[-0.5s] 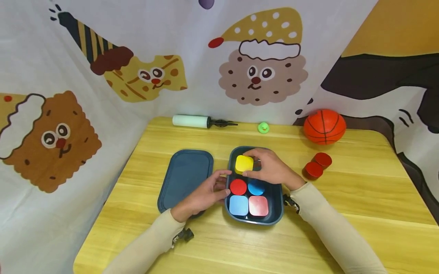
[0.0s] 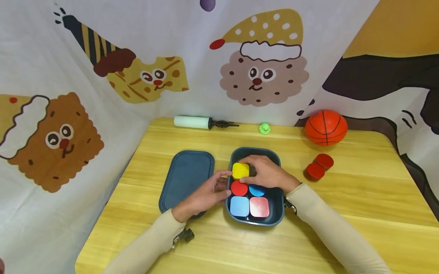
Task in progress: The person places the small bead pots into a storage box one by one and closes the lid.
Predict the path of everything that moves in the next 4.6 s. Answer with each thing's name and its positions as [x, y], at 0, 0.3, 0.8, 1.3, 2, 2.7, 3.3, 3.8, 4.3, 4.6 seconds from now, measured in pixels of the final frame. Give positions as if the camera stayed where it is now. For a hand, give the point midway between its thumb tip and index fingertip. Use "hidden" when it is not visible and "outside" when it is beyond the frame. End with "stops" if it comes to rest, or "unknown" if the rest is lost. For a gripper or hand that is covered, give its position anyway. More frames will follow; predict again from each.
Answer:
red round bead pot: [315, 171] [315, 171] [315, 171] [315, 171] [315, 171] [315, 171] [313, 171] [310, 172] [307, 164] [302, 160]
right hand: [240, 173] [239, 174] [245, 165] [266, 155] [308, 157] [324, 168] [318, 172] [312, 173] [309, 167] [304, 162]

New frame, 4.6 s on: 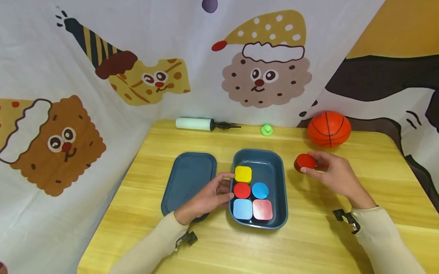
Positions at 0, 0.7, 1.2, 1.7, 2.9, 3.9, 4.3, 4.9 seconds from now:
red round bead pot: [305, 162] [279, 161] [265, 166] [261, 173] stops
right hand: [307, 164] [281, 162] [266, 168] [259, 175] [270, 164] [331, 153] [334, 158] [331, 161]

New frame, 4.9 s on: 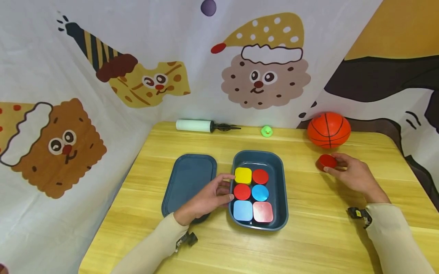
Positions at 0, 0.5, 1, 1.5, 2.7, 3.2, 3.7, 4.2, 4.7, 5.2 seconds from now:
red round bead pot: [327, 162] [326, 160] [309, 157] [291, 154] [252, 159] [249, 161] [249, 162] [253, 161] stops
left hand: [236, 188] [236, 188] [235, 188] [236, 188] [237, 186] [238, 187] [238, 186] [240, 184] [217, 174] [183, 174]
right hand: [331, 162] [328, 160] [311, 157] [292, 154] [253, 161] [251, 162] [254, 161] [262, 162] [240, 166] [211, 174]

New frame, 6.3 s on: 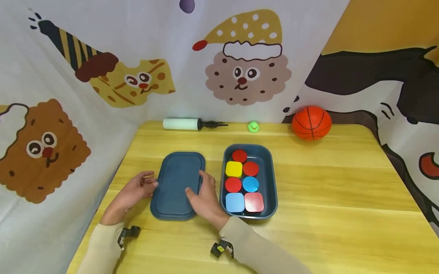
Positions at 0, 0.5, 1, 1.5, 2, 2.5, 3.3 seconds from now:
dark blue box lid: [178, 185] [175, 177] [182, 168] [205, 169] [225, 162] [241, 137] [245, 156]
left hand: [155, 178] [152, 181] [158, 177] [178, 176] [197, 167] [210, 151] [216, 142]
right hand: [195, 178] [197, 175] [210, 165] [234, 155] [257, 141] [274, 133] [279, 159]

